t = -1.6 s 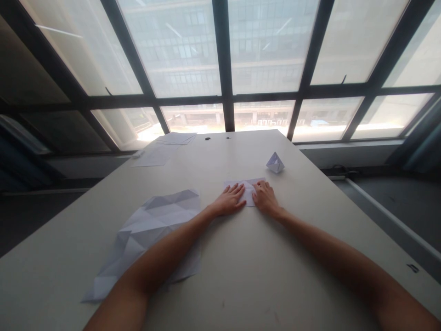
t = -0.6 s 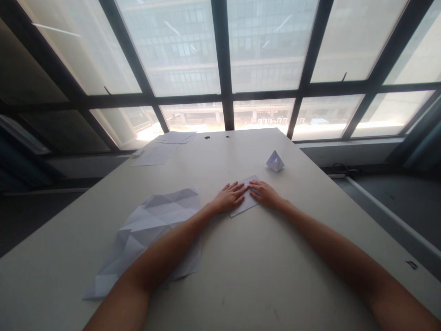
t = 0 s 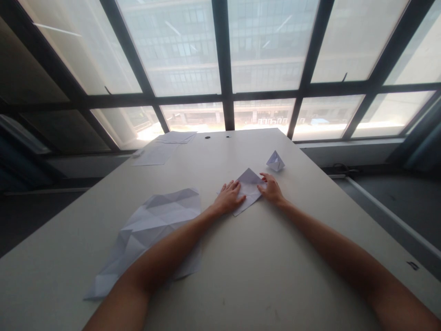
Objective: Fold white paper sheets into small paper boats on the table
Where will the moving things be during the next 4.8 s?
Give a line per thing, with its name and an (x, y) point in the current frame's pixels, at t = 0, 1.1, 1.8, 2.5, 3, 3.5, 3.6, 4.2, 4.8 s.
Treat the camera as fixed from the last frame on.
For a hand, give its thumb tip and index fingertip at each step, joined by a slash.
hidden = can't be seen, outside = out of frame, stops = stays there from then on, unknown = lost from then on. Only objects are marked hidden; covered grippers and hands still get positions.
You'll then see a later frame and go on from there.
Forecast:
left hand: (245, 197)/(242, 185) (220, 178)/(225, 178) (243, 195)/(245, 185) (243, 192)/(243, 190) (249, 202)/(249, 186) stops
right hand: (259, 185)/(259, 174) (253, 195)/(241, 189) (250, 196)/(243, 188) (248, 199)/(242, 192) (249, 198)/(246, 185) stops

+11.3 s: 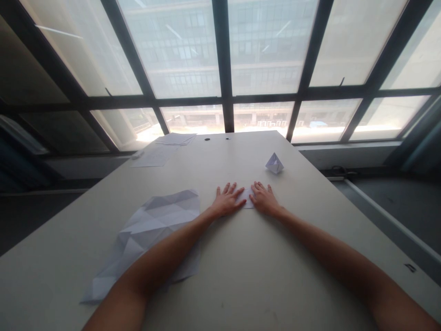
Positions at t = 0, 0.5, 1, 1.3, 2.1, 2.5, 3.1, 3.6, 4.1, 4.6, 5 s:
small folded white paper sheet: (245, 198) (246, 197) (244, 198) (244, 198) (241, 197) (239, 196) (243, 191) (245, 188) stops
left hand: (246, 200)/(244, 189) (246, 200)/(244, 188) (242, 196)/(237, 185) (238, 193)/(235, 185) (234, 191)/(239, 190) (231, 185)/(235, 185) (226, 181)/(229, 180) (245, 197)/(251, 194) (239, 192)/(243, 190) (243, 197)/(246, 189) (243, 199)/(248, 191)
right hand: (250, 195)/(250, 186) (254, 194)/(252, 184) (250, 196)/(245, 192) (250, 196)/(245, 192) (244, 209)/(241, 196) (245, 198)/(246, 201) (253, 187)/(253, 192) (256, 184)/(254, 184) (260, 184)/(259, 177) (260, 188)/(257, 188) (262, 187)/(260, 182)

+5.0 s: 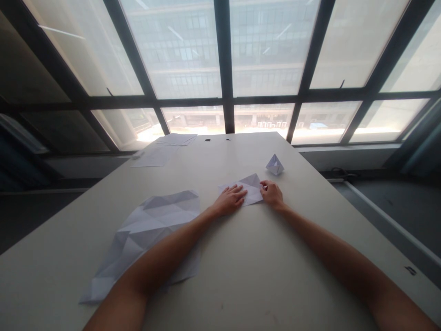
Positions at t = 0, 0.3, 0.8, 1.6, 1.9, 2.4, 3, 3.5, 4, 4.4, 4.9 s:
small folded white paper sheet: (247, 190) (247, 196) (247, 197) (244, 200) stops
right hand: (262, 189)/(260, 183) (261, 188)/(262, 179) (259, 189)/(258, 175) (247, 199)/(244, 199) (249, 196)/(246, 199) (249, 199)/(243, 189) (250, 195)/(244, 190) (251, 193)/(248, 190) (254, 192)/(248, 189) (252, 194)/(245, 191) (255, 195)/(250, 196)

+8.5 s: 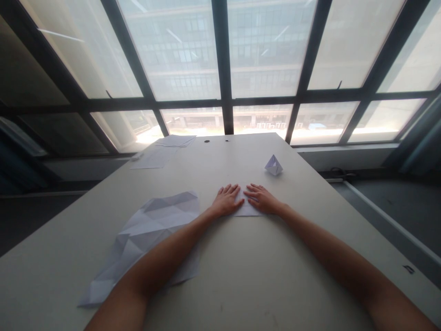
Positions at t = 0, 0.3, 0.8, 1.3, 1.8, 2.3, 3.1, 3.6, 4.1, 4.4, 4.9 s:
right hand: (249, 200)/(243, 194) (251, 198)/(243, 192) (255, 207)/(247, 190) (254, 203)/(248, 192) (248, 205)/(239, 198) (248, 204)/(240, 197) (252, 198)/(243, 191) stops

